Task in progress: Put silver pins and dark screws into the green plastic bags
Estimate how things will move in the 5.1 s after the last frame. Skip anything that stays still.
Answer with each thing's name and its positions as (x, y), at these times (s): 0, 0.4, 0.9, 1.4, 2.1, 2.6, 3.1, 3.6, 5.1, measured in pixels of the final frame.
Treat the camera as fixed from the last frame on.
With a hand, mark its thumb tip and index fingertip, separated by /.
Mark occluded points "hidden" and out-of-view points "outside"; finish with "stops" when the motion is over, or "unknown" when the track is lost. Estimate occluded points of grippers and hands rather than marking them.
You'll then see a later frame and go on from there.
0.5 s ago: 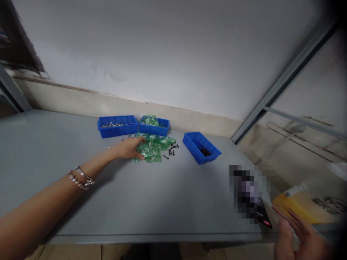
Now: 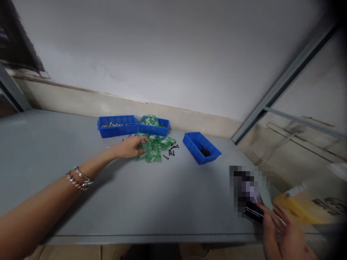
green plastic bag with silver pins: (144, 148) (147, 144) (147, 144) (153, 148) (164, 158) (167, 160) (169, 160) (175, 153) (167, 158)
left hand: (145, 151)/(148, 144) (146, 146)/(149, 138) (147, 146)/(150, 138) (155, 151)/(158, 143) (169, 157)/(164, 158) (167, 156)/(160, 164) (169, 160)/(159, 167) (168, 151)/(158, 164) (169, 158)/(156, 165)

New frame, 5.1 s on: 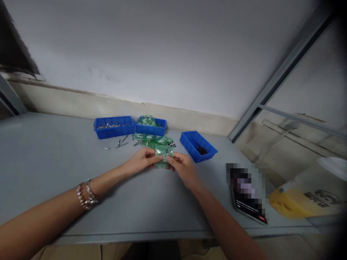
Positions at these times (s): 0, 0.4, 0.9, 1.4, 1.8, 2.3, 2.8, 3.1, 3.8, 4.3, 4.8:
green plastic bag with silver pins: (163, 157) (163, 157) (164, 155) (169, 150) (160, 158) (148, 121) (147, 121) hidden hidden hidden hidden
green plastic bag with silver pins: (150, 156) (150, 156) (150, 156) (150, 156) (150, 156) (150, 156) (150, 156) (154, 154) (152, 149) (158, 153) (158, 152)
left hand: (165, 157)/(152, 164) (165, 156)/(150, 162) (165, 159)/(154, 166) (164, 146)/(162, 162) (165, 155)/(163, 159) (149, 126)/(152, 124) (144, 132)/(146, 129) (156, 158)/(150, 150) (151, 156)/(149, 144) (158, 153)/(149, 158) (158, 154)/(148, 157)
right hand: (166, 157)/(166, 162) (168, 153)/(169, 162) (169, 154)/(170, 162) (171, 153)/(167, 150) (171, 154)/(164, 149) (257, 195)/(256, 188) (243, 182)/(240, 177) (163, 154)/(158, 155) (159, 152)/(158, 149) (156, 155)/(157, 157) (156, 155)/(156, 155)

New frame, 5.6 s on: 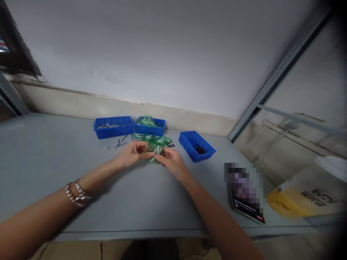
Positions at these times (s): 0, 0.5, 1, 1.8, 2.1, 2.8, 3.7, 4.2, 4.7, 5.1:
left hand: (156, 154)/(147, 156) (154, 151)/(151, 155) (156, 151)/(153, 155) (152, 139)/(149, 157) (153, 145)/(151, 153) (154, 147)/(151, 152) (155, 150)/(151, 158) (156, 150)/(154, 158) stops
right hand: (154, 156)/(156, 156) (154, 155)/(154, 154) (155, 156)/(155, 154) (158, 156)/(156, 158) (161, 156)/(153, 155) (167, 145)/(165, 142) (157, 157)/(156, 158) (156, 155)/(157, 159) (157, 155)/(157, 156) (157, 153)/(157, 154)

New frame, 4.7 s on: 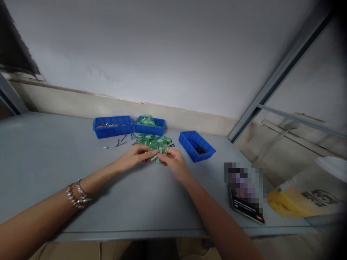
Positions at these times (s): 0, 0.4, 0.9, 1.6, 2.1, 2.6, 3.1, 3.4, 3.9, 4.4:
green plastic bag with silver pins: (158, 152) (157, 150) (157, 150) (158, 150) (158, 150) (158, 150) (159, 149) (159, 149) (167, 149) (156, 155)
left hand: (157, 152)/(149, 161) (157, 152)/(148, 159) (156, 152)/(147, 159) (157, 152)/(146, 159) (157, 152)/(146, 160) (158, 151)/(147, 161) (157, 154)/(148, 159) (156, 154)/(147, 159) (153, 142)/(146, 157) (155, 149)/(151, 154)
right hand: (156, 155)/(157, 156) (157, 153)/(156, 154) (155, 154)/(155, 157) (156, 153)/(155, 156) (156, 154)/(155, 157) (157, 154)/(158, 156) (158, 153)/(159, 156) (157, 153)/(158, 155) (164, 147)/(165, 149) (158, 156)/(154, 151)

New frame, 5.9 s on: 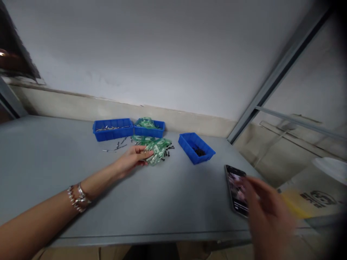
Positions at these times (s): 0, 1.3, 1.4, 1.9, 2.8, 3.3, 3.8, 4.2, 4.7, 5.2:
green plastic bag with silver pins: (156, 152) (153, 149) (153, 148) (154, 147) (147, 144) (146, 145) (146, 146) (148, 148) (153, 154) (159, 152)
left hand: (156, 153)/(154, 156) (152, 149)/(148, 150) (150, 148)/(147, 150) (148, 149)/(146, 149) (142, 139)/(147, 144) (151, 145)/(146, 141) (153, 149)/(149, 138) (153, 152)/(149, 149) (154, 155)/(152, 157) (158, 156)/(153, 158)
right hand: (238, 182)/(238, 175) (267, 207)/(262, 197) (263, 206)/(259, 196) (262, 186)/(258, 180) (236, 165)/(232, 161) (239, 166)/(236, 161) (243, 168)/(239, 163) (244, 165)/(242, 161) (151, 151)/(150, 157) (156, 154)/(158, 157)

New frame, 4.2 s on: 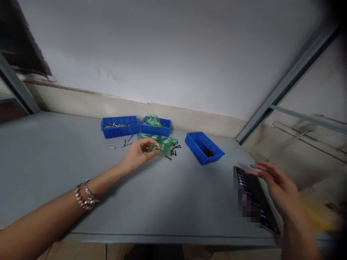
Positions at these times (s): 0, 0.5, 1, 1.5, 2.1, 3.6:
green plastic bag with silver pins: (156, 147) (161, 153) (167, 151) (166, 152) (168, 151) (160, 131)
left hand: (161, 152)/(157, 148) (162, 154)/(159, 157) (166, 155)/(160, 157) (165, 156)/(156, 160) (161, 145)/(161, 159) (165, 128)/(161, 133)
right hand: (258, 168)/(255, 163) (159, 151)/(157, 156) (164, 154)/(165, 156) (164, 154)/(165, 156) (169, 154)/(166, 150) (181, 147)/(178, 135)

